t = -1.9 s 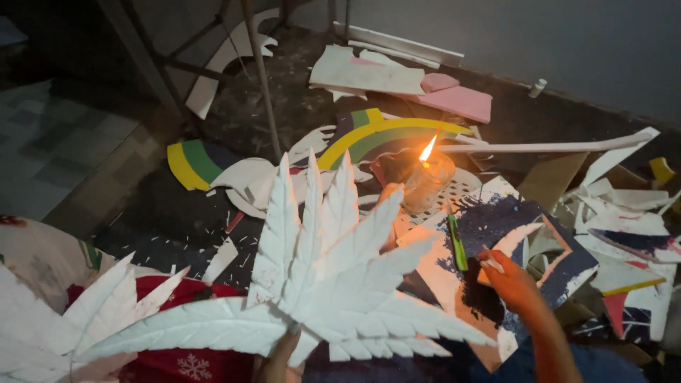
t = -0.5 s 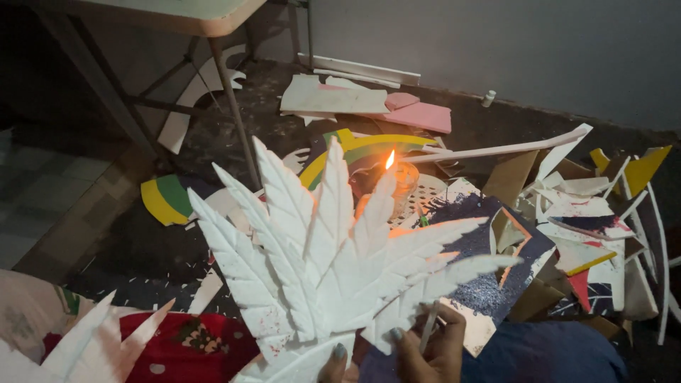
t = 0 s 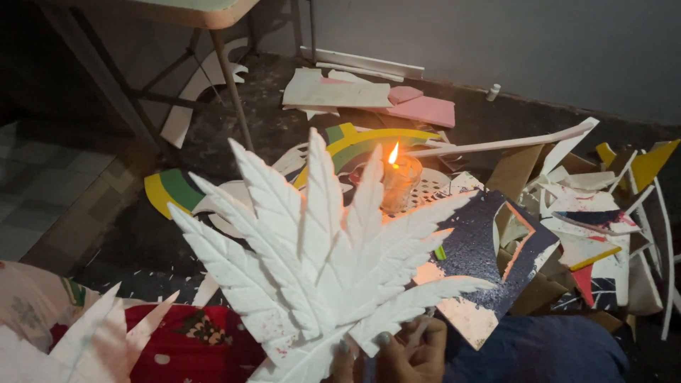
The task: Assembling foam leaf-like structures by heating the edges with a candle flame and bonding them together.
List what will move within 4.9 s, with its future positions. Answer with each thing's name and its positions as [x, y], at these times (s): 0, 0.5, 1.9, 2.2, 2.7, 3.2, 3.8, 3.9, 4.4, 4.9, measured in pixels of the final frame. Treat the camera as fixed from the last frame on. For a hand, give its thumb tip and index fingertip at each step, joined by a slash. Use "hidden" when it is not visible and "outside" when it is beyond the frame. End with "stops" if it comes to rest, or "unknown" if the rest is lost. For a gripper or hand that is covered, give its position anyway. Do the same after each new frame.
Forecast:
white foam leaf cluster: [319, 271] [311, 270] [276, 261] [264, 257] [256, 258] [253, 258] [250, 259] [255, 256] [271, 259] [275, 262]
thin glue stick: [418, 335] [395, 348] [377, 298] [366, 306] [369, 307] [358, 321] [357, 320] [364, 318] [372, 308] hidden
right hand: [390, 343]/[412, 330] [369, 350]/[389, 336] [358, 315]/[350, 289] [360, 320]/[357, 292] [363, 321]/[369, 300] [348, 338]/[358, 318] [348, 337]/[356, 317] [353, 341]/[357, 317] [368, 325]/[366, 297] [362, 322]/[355, 298]

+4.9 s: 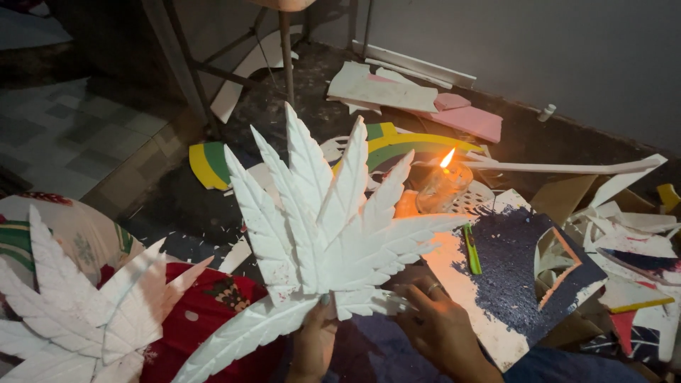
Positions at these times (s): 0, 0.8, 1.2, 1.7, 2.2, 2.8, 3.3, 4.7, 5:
white foam leaf cluster: [319, 247] [301, 241] [285, 247] [313, 267] [306, 264] [305, 265] [304, 266] [309, 259] [314, 254]
thin glue stick: hidden hidden [457, 249] [458, 187] [450, 176] [450, 176] [448, 179] [447, 187] [390, 262]
left hand: [324, 302]/[325, 279] [308, 293]/[313, 284] [277, 289]/[283, 275] [298, 307]/[295, 282] [301, 305]/[295, 284] [298, 305]/[290, 283] [298, 304]/[290, 282] [302, 297]/[302, 287] [311, 298]/[305, 279]
right hand: [399, 320]/[395, 295] [416, 295]/[416, 269] [462, 263]/[448, 244] [465, 198]/[465, 191] [461, 190]/[460, 184] [459, 190]/[458, 183] [458, 191]/[458, 186] [453, 204]/[454, 198] [408, 283]/[399, 267]

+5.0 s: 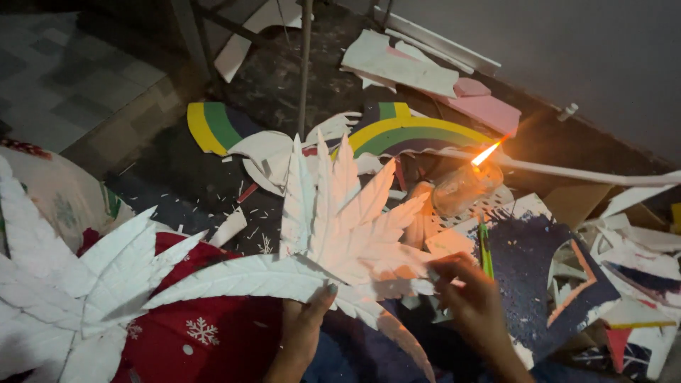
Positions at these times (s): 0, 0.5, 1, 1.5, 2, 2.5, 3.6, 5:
white foam leaf cluster: [335, 245] [354, 242] [354, 243] [354, 244] [356, 245] [361, 242] [366, 243] [372, 245]
thin glue stick: [419, 263] [393, 293] [387, 298] [387, 298] [387, 299] [383, 300] [388, 305] [393, 309]
left hand: [329, 292]/[322, 270] [355, 305]/[346, 279] [363, 308]/[349, 285] [363, 306]/[349, 286] [364, 307]/[354, 295] [361, 304]/[351, 287] [360, 303]/[355, 293] [368, 307]/[359, 293]
right hand: [437, 288]/[429, 270] [412, 313]/[405, 304] [403, 319]/[396, 307] [406, 321]/[399, 311] [410, 321]/[396, 308] [407, 322]/[395, 310] [404, 329]/[404, 325] [401, 324]/[407, 321]

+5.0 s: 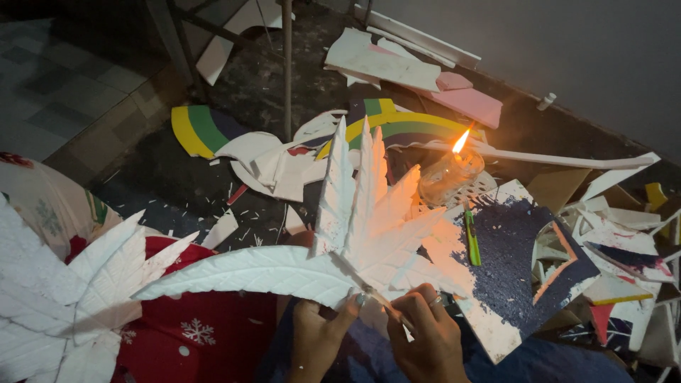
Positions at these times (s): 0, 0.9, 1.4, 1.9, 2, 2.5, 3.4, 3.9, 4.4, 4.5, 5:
white foam leaf cluster: [360, 239] [360, 240] [363, 240] [365, 239] [366, 240] [370, 245] [361, 245] [370, 240] [372, 247] [368, 244] [357, 238]
thin glue stick: [383, 302] [373, 295] [374, 301] [377, 305] [378, 305] [381, 308] [380, 311] [388, 307] [388, 307] [386, 306] [406, 319]
left hand: [358, 301]/[349, 288] [358, 303]/[350, 290] [359, 306]/[353, 292] [362, 308]/[357, 292] [364, 309]/[356, 291] [365, 313]/[349, 286] [351, 311]/[317, 272] [357, 313]/[329, 278] [365, 314]/[354, 291] [363, 310]/[355, 289] [348, 294]/[337, 312]
right hand: [392, 316]/[397, 313] [384, 312]/[379, 307] [379, 318]/[379, 308] [384, 321]/[388, 330] [386, 319]/[388, 330] [385, 318]/[384, 339] [395, 324]/[393, 346] [415, 323]/[406, 289] [400, 322]/[391, 294] [403, 328]/[399, 290] [398, 352]/[408, 312]

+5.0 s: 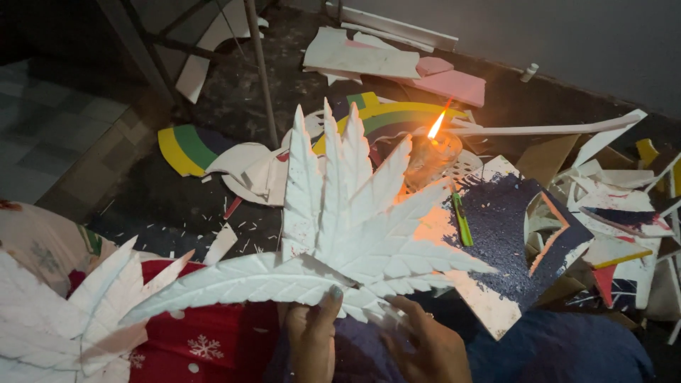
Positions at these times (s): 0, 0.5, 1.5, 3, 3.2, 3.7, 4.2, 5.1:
white foam leaf cluster: [335, 239] [337, 241] [294, 284] [281, 283] [280, 284] [281, 280] stops
thin glue stick: [392, 313] [393, 309] [324, 318] [285, 310] [284, 310] [285, 309] [287, 310] [305, 313]
left hand: [331, 295]/[322, 314] [327, 305]/[322, 286] [286, 329]/[289, 324] [281, 347]/[268, 320] [277, 344]/[270, 319] [278, 334]/[272, 316] [279, 329]/[272, 316] [274, 317]/[270, 311]
right hand: [387, 346]/[393, 305] [388, 339]/[394, 306] [333, 336]/[327, 307] [299, 322]/[281, 302] [296, 322]/[281, 302] [298, 319]/[284, 299] [298, 321]/[286, 301] [317, 309]/[312, 286]

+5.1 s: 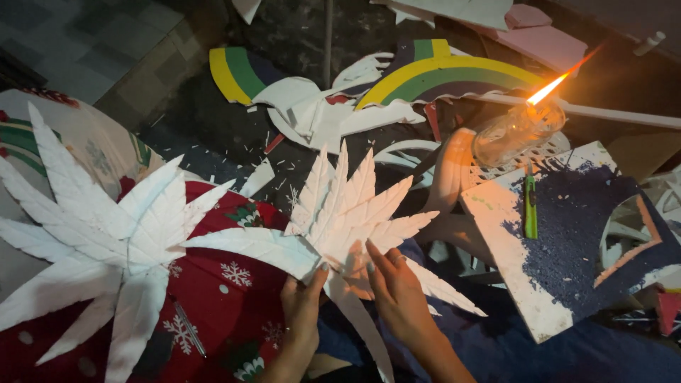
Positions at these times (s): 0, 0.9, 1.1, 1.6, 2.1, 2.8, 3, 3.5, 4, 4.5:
white foam leaf cluster: [336, 234] [335, 235] [335, 235] [336, 235] [338, 235] [338, 237] [335, 234] [338, 236] [354, 209] [428, 205]
thin glue stick: [356, 274] [350, 273] [350, 273] [345, 277] [348, 282] [361, 296] [373, 294] [377, 297] [454, 287] [479, 287]
left hand: [323, 270]/[318, 262] [324, 264]/[314, 255] [325, 265]/[314, 257] [325, 264]/[315, 259] [326, 266]/[316, 259] [325, 266]/[325, 263] [321, 263]/[321, 264] [330, 271]/[317, 256] [352, 260]/[339, 237] [408, 264]/[394, 240]
right hand: [371, 274]/[367, 249] [369, 289]/[356, 270] [365, 290]/[354, 275] [361, 297]/[347, 282] [367, 296]/[348, 285] [392, 311]/[379, 303] [393, 310]/[387, 302] [396, 315]/[388, 307] [449, 294]/[435, 300] [533, 301]/[524, 292]

